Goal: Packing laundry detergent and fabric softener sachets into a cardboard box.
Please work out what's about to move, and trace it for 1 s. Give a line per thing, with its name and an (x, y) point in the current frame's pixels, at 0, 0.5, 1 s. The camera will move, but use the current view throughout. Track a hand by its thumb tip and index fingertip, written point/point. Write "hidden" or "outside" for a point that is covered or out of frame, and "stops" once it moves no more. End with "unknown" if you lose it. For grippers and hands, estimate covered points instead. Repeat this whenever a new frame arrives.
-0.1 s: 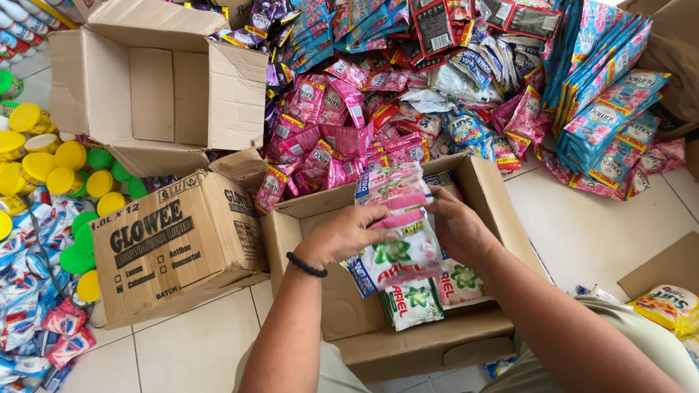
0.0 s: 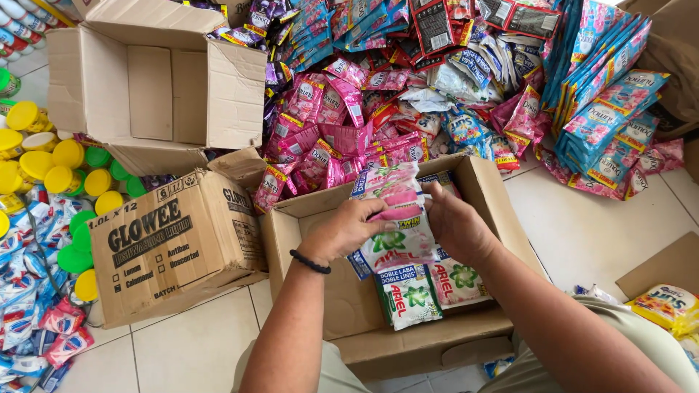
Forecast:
bundle of pink and white Ariel detergent sachets: (393, 222) (398, 223) (420, 199)
left hand: (397, 230)/(395, 217) (350, 170)/(363, 172) (347, 174)/(404, 175)
right hand: (433, 189)/(405, 189) (415, 221)/(408, 174) (444, 167)/(448, 153)

